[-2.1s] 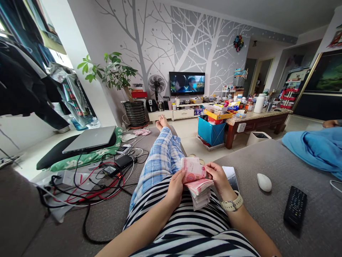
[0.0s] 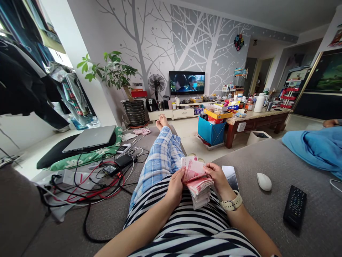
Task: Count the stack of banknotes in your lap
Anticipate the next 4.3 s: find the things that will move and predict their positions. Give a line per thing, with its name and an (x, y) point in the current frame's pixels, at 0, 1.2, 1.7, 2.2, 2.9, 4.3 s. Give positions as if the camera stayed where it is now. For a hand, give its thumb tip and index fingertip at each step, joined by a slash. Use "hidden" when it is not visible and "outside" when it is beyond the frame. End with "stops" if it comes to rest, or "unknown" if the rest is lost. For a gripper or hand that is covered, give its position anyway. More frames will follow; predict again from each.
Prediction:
stack of banknotes: (197, 181) (198, 182) (198, 183) (198, 186) (206, 172) (215, 179)
left hand: (186, 169)/(188, 168) (189, 171)/(192, 170) (186, 170)/(190, 169) (184, 167)/(191, 169) (194, 160)/(203, 162) (213, 215)/(209, 190)
right hand: (203, 167)/(205, 172) (199, 171)/(200, 172) (200, 171)/(199, 171) (206, 169)/(204, 177) (206, 176)/(202, 160) (220, 167)/(210, 157)

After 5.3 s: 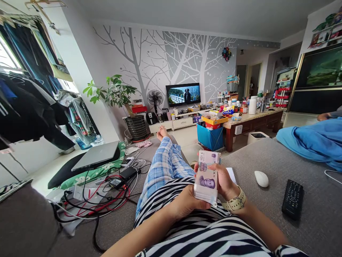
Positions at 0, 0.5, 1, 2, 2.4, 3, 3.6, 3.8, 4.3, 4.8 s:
stack of banknotes: (207, 177) (207, 178) (208, 179) (202, 172) (207, 171) (208, 175) (212, 183) (214, 183) (209, 181) (198, 172)
left hand: (212, 210)/(211, 201) (213, 207)/(212, 201) (213, 212)/(210, 209) (204, 196)/(202, 200) (204, 199)/(203, 195) (202, 173)/(208, 172) (206, 180)/(210, 180) (208, 182)/(211, 181) (204, 179)/(207, 182) (197, 175)/(199, 174)
right hand: (209, 167)/(198, 159) (210, 168)/(199, 159) (209, 170)/(199, 159) (206, 165)/(202, 157) (211, 162)/(208, 156) (211, 170)/(208, 163) (217, 174)/(205, 165) (219, 175)/(208, 165) (213, 172)/(203, 168) (205, 171)/(211, 176)

